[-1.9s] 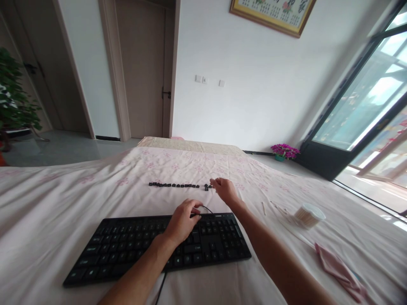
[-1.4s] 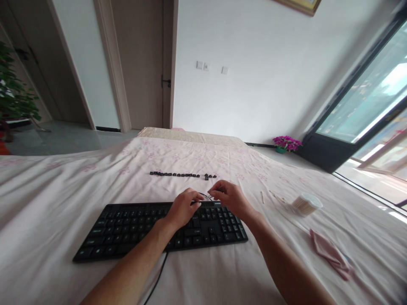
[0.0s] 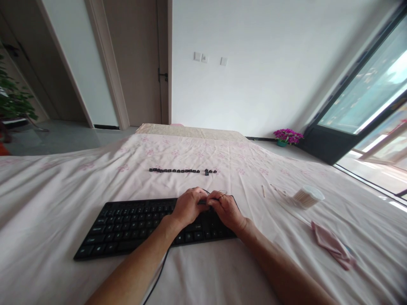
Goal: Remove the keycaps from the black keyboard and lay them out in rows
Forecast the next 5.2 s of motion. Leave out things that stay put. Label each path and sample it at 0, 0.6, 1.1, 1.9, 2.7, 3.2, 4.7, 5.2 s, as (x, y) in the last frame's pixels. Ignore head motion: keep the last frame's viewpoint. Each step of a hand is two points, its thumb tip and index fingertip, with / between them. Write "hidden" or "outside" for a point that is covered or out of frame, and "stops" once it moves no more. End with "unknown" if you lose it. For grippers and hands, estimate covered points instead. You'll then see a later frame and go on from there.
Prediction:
wire keycap puller: (214, 199) (215, 199) (209, 192) hidden (224, 166) (229, 191) (223, 196) (224, 201)
black keycap: hidden hidden (203, 191) (214, 174) stops
left hand: (209, 207)/(212, 203) (207, 204)/(212, 200) (202, 194)/(201, 182) (203, 197)/(206, 189) (203, 198)/(208, 192) (205, 204)/(212, 200) (213, 207)/(213, 208) (216, 202)/(216, 205)
right hand: (209, 200)/(207, 204) (214, 198)/(209, 201) (208, 193)/(206, 194) (217, 172)/(216, 173) (223, 163)/(218, 171) (229, 185)/(222, 187) (217, 195)/(214, 207) (223, 198)/(215, 206)

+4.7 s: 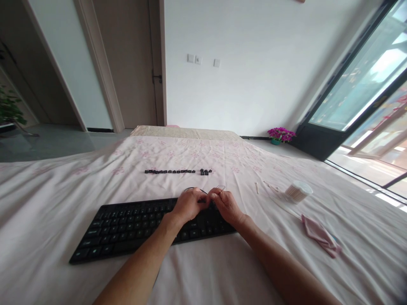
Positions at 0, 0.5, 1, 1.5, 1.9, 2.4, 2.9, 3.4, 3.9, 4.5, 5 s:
wire keycap puller: (217, 194) (218, 198) (212, 190) (222, 179) (223, 174) (224, 167) (214, 191) (208, 198) (207, 203) (208, 203) (201, 192)
black keycap: hidden hidden (205, 193) (215, 180) (214, 173) (210, 174) stops
left hand: (208, 205)/(208, 206) (211, 200)/(211, 203) (204, 194)/(203, 183) (202, 196)/(205, 185) (202, 196)/(206, 188) (202, 195)/(206, 190) (196, 197)/(201, 195) (195, 203)/(200, 205) (201, 211)/(198, 215) (201, 206)/(204, 204) (195, 201)/(196, 188)
right hand: (211, 193)/(209, 205) (216, 195)/(210, 204) (211, 190)/(207, 189) (218, 180)/(217, 179) (216, 173)/(215, 173) (218, 166)/(217, 171) (212, 183)/(206, 187) (201, 200)/(198, 207) (202, 202)/(198, 212) (208, 202)/(199, 204) (204, 193)/(199, 192)

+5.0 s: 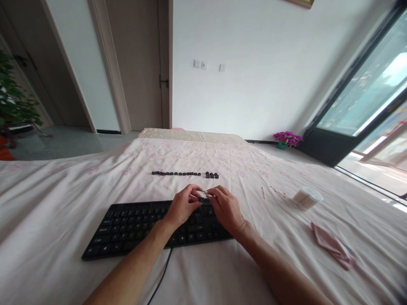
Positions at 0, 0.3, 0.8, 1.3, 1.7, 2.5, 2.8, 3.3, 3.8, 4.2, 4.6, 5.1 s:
wire keycap puller: (208, 195) (206, 194) (211, 189) (216, 183) (220, 179) (215, 201) (215, 203) (215, 210) (219, 208) (219, 206) (212, 200) (221, 189)
black keycap: (203, 200) (202, 202) (210, 181) stops
black keycap: hidden hidden hidden hidden hidden hidden hidden hidden hidden hidden (207, 204) (212, 193)
left hand: (202, 204)/(202, 191) (202, 206)/(203, 191) (200, 205)/(205, 197) (200, 206)/(205, 198) (200, 206)/(207, 199) (203, 213)/(209, 211) (204, 213)/(210, 214) (211, 216)/(210, 215) (215, 209)/(212, 215) (210, 211)/(213, 206) (208, 207)/(207, 192) (205, 208)/(207, 190)
right hand: (211, 196)/(206, 195) (204, 202)/(205, 201) (213, 180)/(214, 181) (211, 179)/(212, 179) (218, 169)/(212, 178) (211, 200)/(208, 207) (212, 201)/(207, 209) (211, 204)/(206, 212) (219, 201)/(214, 215) (220, 205)/(209, 206) (211, 202)/(210, 202) (216, 192)/(214, 193)

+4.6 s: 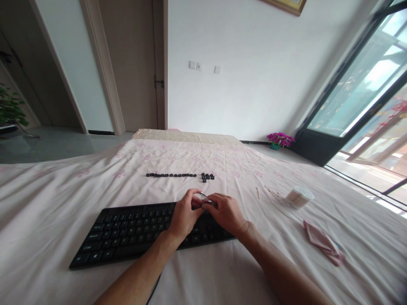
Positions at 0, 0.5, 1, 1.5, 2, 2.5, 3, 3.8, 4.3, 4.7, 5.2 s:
wire keycap puller: (207, 201) (216, 189) (218, 182) (219, 175) (226, 192) (219, 202) (217, 208) (221, 212) (216, 199) (212, 197) (219, 184)
black keycap: (202, 205) (208, 194) (210, 180) stops
black keycap: hidden hidden hidden hidden hidden hidden hidden hidden (210, 201) (208, 200) (214, 181)
left hand: (203, 208)/(202, 193) (201, 209)/(202, 191) (201, 210)/(208, 204) (201, 209)/(208, 207) (202, 210)/(208, 208) (202, 211)/(208, 210) (205, 216)/(209, 214) (216, 210)/(215, 215) (206, 204)/(206, 189) (207, 202)/(205, 187) (204, 201)/(206, 190)
right hand: (206, 202)/(205, 202) (211, 192)/(210, 194) (213, 178)/(212, 179) (213, 175)/(212, 178) (221, 184)/(214, 190) (215, 204)/(212, 209) (211, 208)/(209, 217) (221, 209)/(215, 215) (220, 198)/(211, 196) (211, 199)/(211, 198) (217, 179)/(216, 179)

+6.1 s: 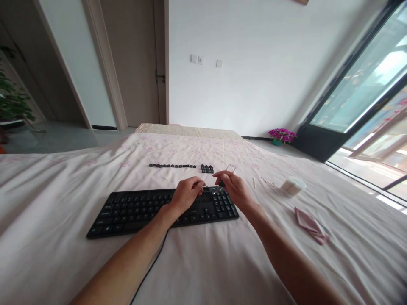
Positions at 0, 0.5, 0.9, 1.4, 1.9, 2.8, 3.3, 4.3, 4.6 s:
wire keycap puller: (223, 180) (219, 196) (216, 203) (213, 205) (217, 204) (221, 203) (213, 193) (224, 176) hidden
black keycap: hidden hidden hidden hidden hidden hidden (207, 192) (215, 178) (210, 176)
left hand: (204, 183)/(206, 186) (199, 198)/(205, 198) (199, 199)/(205, 200) (198, 199)/(205, 200) (199, 201)/(205, 201) (212, 209)/(208, 211) (201, 203)/(206, 191) (194, 193)/(194, 186) (189, 193)/(188, 192)
right hand: (222, 174)/(214, 177) (215, 192)/(209, 201) (213, 197)/(207, 204) (210, 201)/(206, 209) (215, 197)/(209, 207) (218, 198)/(211, 207) (215, 196)/(207, 193) (218, 178)/(217, 178) (213, 176)/(212, 175)

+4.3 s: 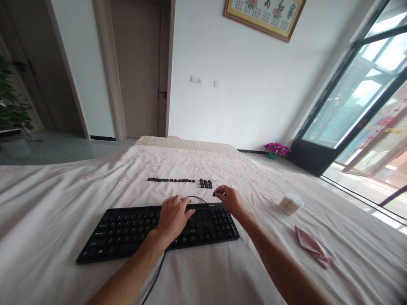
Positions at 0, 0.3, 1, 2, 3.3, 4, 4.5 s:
wire keycap puller: (223, 192) hidden hidden (200, 246) (202, 249) (198, 227) (211, 208)
black keycap: (214, 195) (209, 192) (205, 194) stops
black keycap: hidden hidden hidden hidden hidden (190, 229) (202, 212)
left hand: (193, 210)/(193, 203) (188, 210)/(187, 209) (180, 217)/(178, 219) (187, 247)/(193, 248) (197, 255)/(192, 253) (185, 242)/(191, 222) (184, 241)/(192, 220)
right hand: (217, 194)/(216, 194) (212, 191)/(211, 190) (209, 191)/(209, 189) (199, 236)/(193, 249) (202, 240)/(197, 258) (198, 228)/(193, 228) (205, 210)/(203, 211)

